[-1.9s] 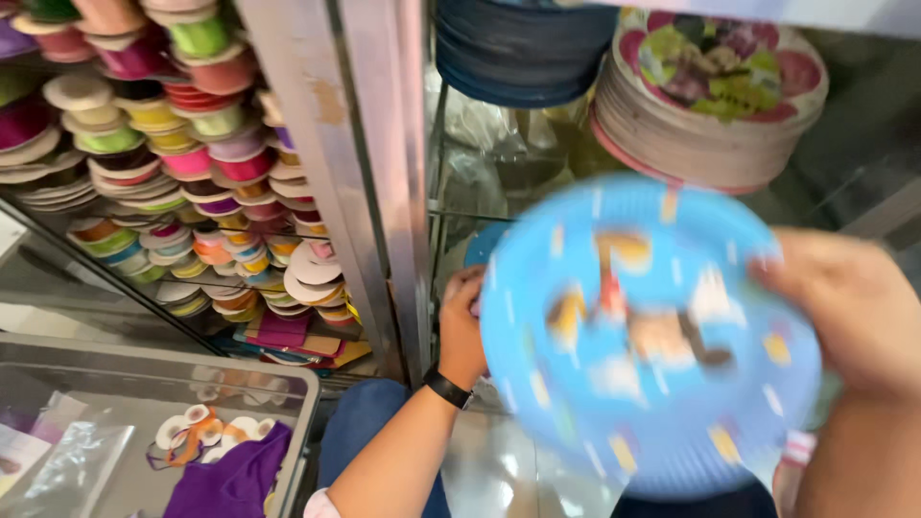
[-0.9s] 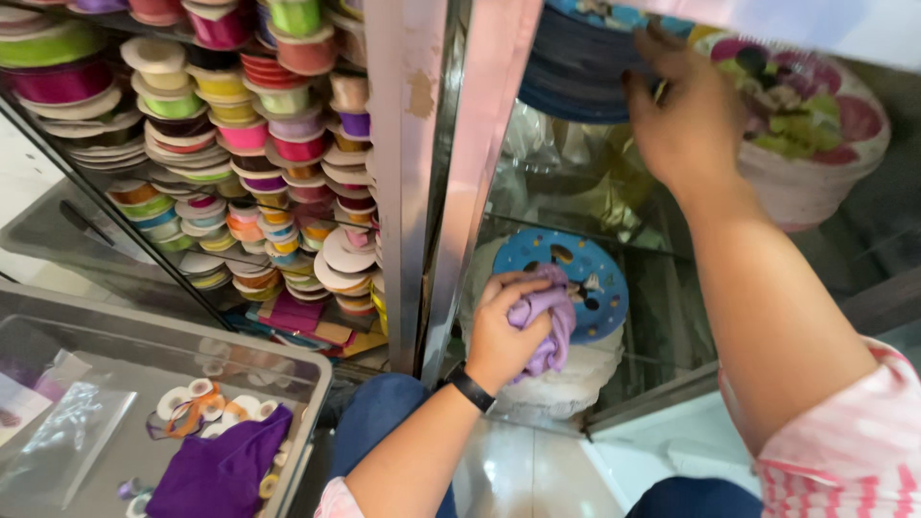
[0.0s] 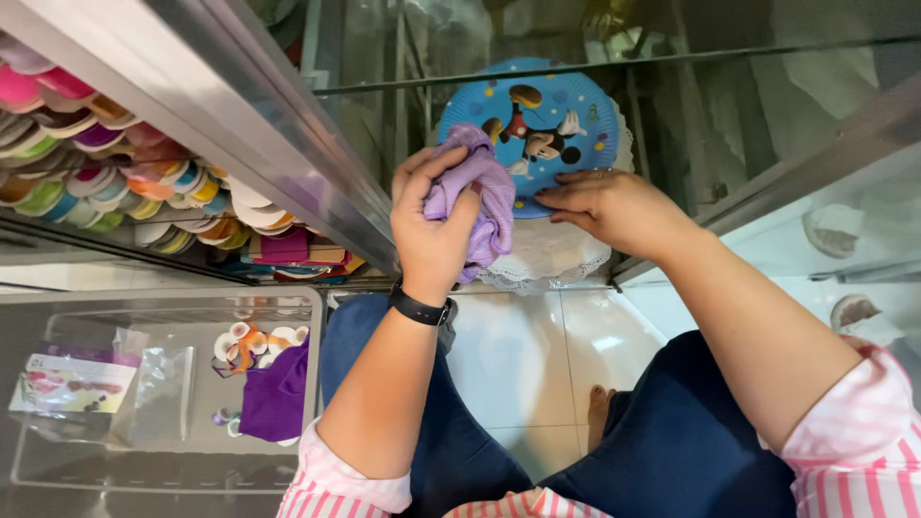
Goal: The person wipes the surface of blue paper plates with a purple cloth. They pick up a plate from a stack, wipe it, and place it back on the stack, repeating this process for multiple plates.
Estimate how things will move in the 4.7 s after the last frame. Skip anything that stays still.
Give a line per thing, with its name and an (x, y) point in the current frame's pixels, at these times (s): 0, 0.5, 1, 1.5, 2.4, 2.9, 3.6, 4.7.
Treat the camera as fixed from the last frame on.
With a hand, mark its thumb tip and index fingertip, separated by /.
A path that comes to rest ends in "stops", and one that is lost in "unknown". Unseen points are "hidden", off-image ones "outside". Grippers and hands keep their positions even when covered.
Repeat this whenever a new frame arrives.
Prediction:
light purple cloth: (475, 199) (465, 196) (491, 209) (560, 244) (496, 200) (526, 250) (510, 234) (553, 268)
blue Mickey Mouse paper plate: (528, 141) (536, 150) (558, 159) (527, 221) (534, 258) (569, 225) (559, 201) (539, 205)
left hand: (473, 196)/(461, 159) (465, 193)/(452, 157) (493, 207)/(484, 167) (567, 271)/(578, 230) (507, 216)/(506, 175) (532, 266)/(549, 233) (517, 245)/(524, 203) (559, 285)/(572, 248)
right hand: (553, 224)/(541, 209) (582, 210)/(575, 188) (620, 181)/(625, 153) (583, 193)/(552, 200) (588, 249)/(557, 210) (643, 222)/(615, 183) (644, 181)/(623, 167) (627, 178)/(608, 161)

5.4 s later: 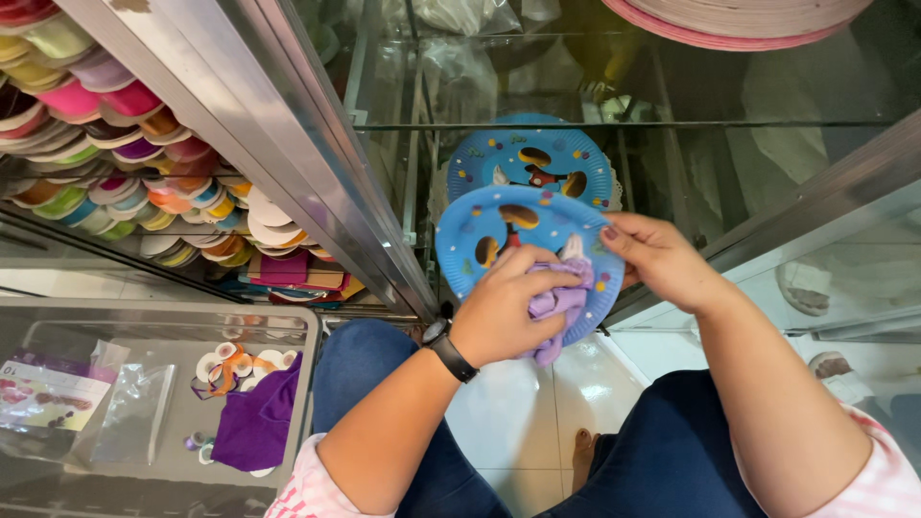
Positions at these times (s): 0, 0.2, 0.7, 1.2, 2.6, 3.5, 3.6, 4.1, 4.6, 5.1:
light purple cloth: (561, 299) (521, 292) (518, 256) (505, 247) (481, 235) (488, 236) (487, 235) (486, 235) (498, 242) (577, 301)
blue Mickey Mouse paper plate: (528, 263) (547, 255) (519, 285) (633, 265) hidden hidden hidden hidden hidden hidden
blue Mickey Mouse paper plate: (530, 165) (530, 165) (530, 165) (530, 165) (530, 165) (530, 165) (530, 165) (546, 189) (554, 195) (532, 279)
left hand: (561, 321)/(577, 289) (533, 303)/(542, 272) (524, 269)/(531, 226) (505, 260)/(516, 224) (481, 232)/(475, 199) (490, 229)/(479, 198) (488, 228)/(478, 198) (487, 226)/(476, 197) (501, 235)/(492, 204) (589, 322)/(602, 281)
right hand: (601, 240)/(582, 229) (624, 227)/(604, 217) (580, 255)/(558, 245) (728, 249)/(706, 238) (542, 221)/(526, 210) (557, 260)/(542, 246) (559, 259)/(543, 246) (575, 255)/(559, 238) (611, 220)/(623, 189) (603, 261)/(579, 264)

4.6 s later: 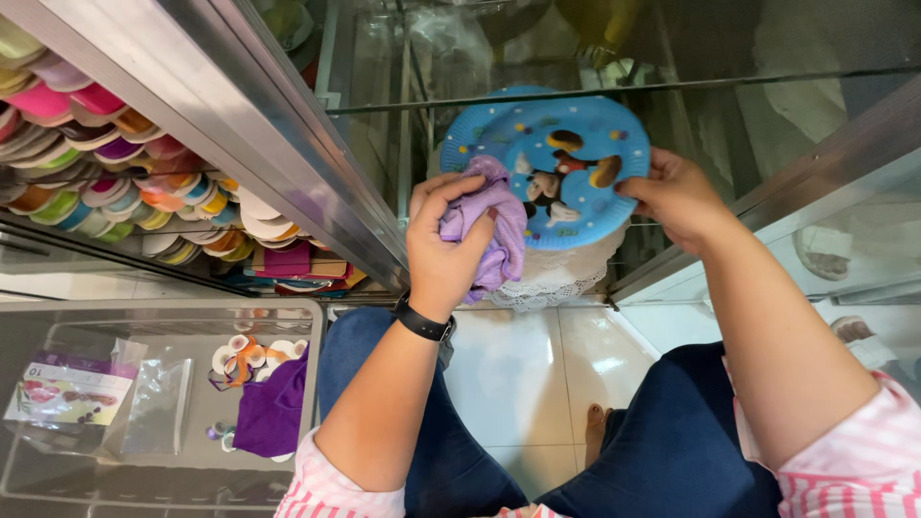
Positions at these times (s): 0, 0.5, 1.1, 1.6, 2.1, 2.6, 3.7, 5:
light purple cloth: (488, 226) (572, 283) (566, 275) (524, 248) (491, 235) (560, 273) (474, 220) (491, 227)
blue Mickey Mouse paper plate: (548, 171) (527, 262) (532, 217) (520, 267) (546, 220) (538, 208) (518, 248) (532, 227)
left hand: (491, 219)/(479, 187) (586, 304)/(597, 262) (568, 297)/(583, 261) (532, 258)/(534, 222) (494, 231)/(493, 200) (566, 285)/(577, 249) (469, 217)/(457, 179) (492, 219)/(477, 180)
right hand: (609, 195)/(622, 160) (601, 239)/(576, 243) (630, 212)/(607, 220) (594, 236)/(577, 243) (643, 212)/(617, 223) (638, 220)/(605, 222) (595, 245)/(565, 253) (622, 235)/(591, 231)

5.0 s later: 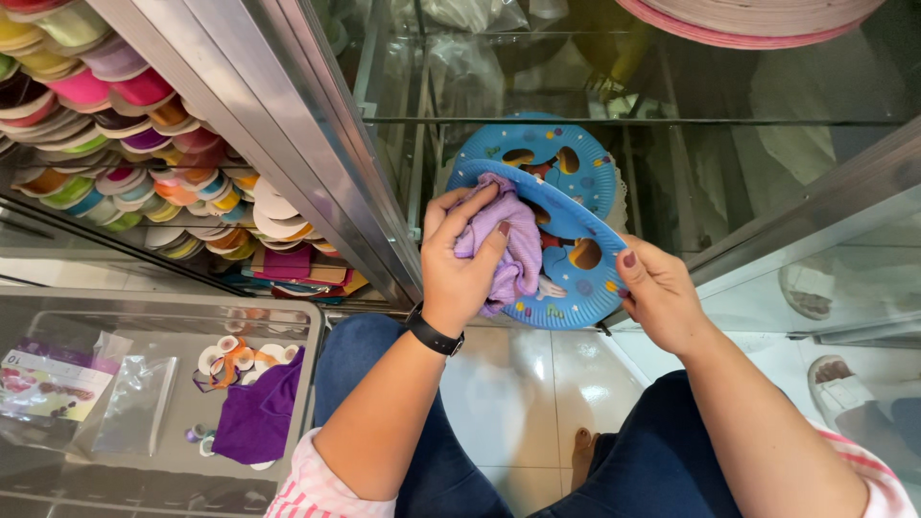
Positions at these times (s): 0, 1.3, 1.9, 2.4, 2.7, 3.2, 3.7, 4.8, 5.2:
blue Mickey Mouse paper plate: (538, 245) (583, 222) outside outside outside hidden hidden hidden hidden
blue Mickey Mouse paper plate: (544, 155) (544, 155) (544, 155) (544, 155) (544, 155) (544, 155) (544, 155) (579, 192) (587, 184)
left hand: (504, 233)/(492, 195) (484, 224)/(476, 192) (489, 227)/(488, 197) (491, 228)/(489, 198) (500, 229)/(500, 200) (495, 237)/(494, 208) (498, 238)/(496, 209) (488, 233)/(482, 209) (492, 239)/(488, 219)
right hand: (623, 258)/(594, 252) (701, 243)/(682, 255) outside outside outside outside (556, 264)/(548, 238) (592, 247)/(584, 220) (614, 222)/(681, 161)

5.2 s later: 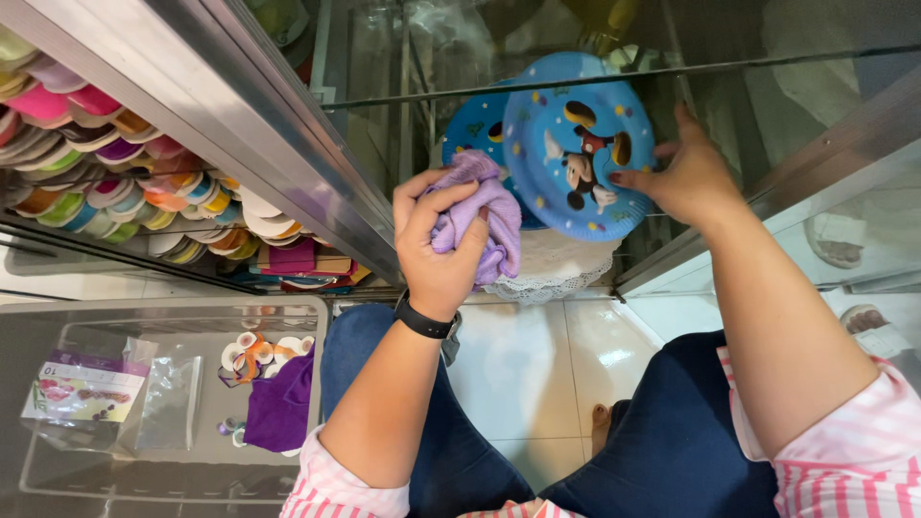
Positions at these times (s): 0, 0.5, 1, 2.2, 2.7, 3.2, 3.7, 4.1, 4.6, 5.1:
light purple cloth: (481, 216) (485, 222) (530, 246) (490, 221) (490, 214) (483, 210) (544, 257) (507, 219) (536, 249) (535, 248)
blue Mickey Mouse paper plate: (578, 148) (579, 168) (514, 249) (552, 229) (531, 249) (525, 254) (538, 195) (532, 252) (522, 257) (522, 257)
left hand: (480, 218)/(472, 197) (489, 217)/(481, 187) (543, 258)/(543, 219) (498, 227)/(498, 189) (499, 221)/(493, 182) (489, 215)/(481, 177) (557, 274)/(568, 242) (531, 237)/(549, 220) (594, 276)/(608, 282) (593, 275)/(606, 282)
right hand: (614, 185)/(684, 111) (621, 179)/(631, 137) (557, 212)/(540, 207) (627, 194)/(610, 213) (576, 214)/(544, 222) (568, 221)/(534, 228) (635, 175)/(607, 175) (586, 198)/(564, 207) (590, 202)/(591, 233) (590, 202)/(585, 231)

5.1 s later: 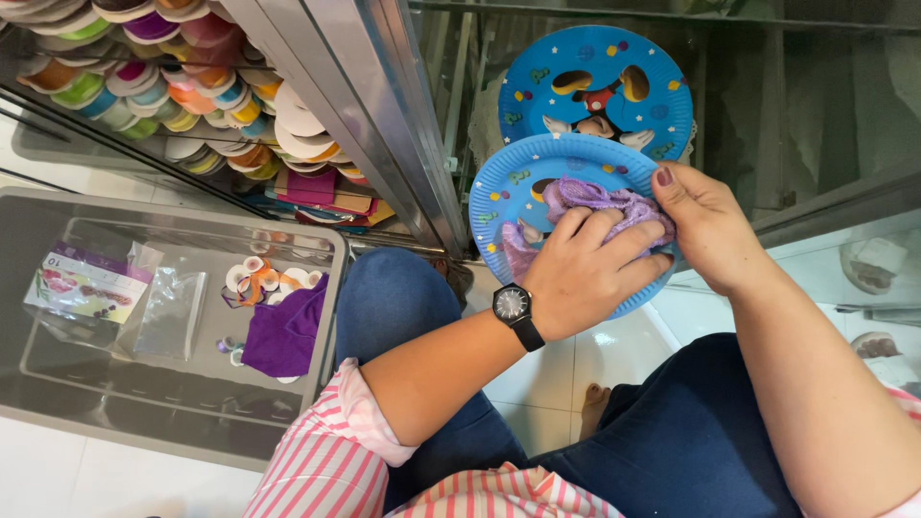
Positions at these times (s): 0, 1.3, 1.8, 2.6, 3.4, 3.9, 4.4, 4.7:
light purple cloth: (593, 219) (537, 177) (549, 192) (547, 190) (524, 169) stops
blue Mickey Mouse paper plate: (573, 226) (836, 101) outside outside hidden hidden hidden hidden
blue Mickey Mouse paper plate: (596, 98) (596, 98) (596, 98) (596, 98) (596, 98) (596, 98) (628, 122) (632, 111)
left hand: (653, 258)/(664, 268) (528, 173)/(541, 138) (552, 181)/(566, 153) (548, 187)/(558, 155) (521, 164)/(523, 130) stops
right hand: (659, 179)/(644, 210) outside outside outside (601, 221)/(582, 198) (624, 210)/(606, 191) (615, 218)/(604, 193) (638, 187)/(619, 169)

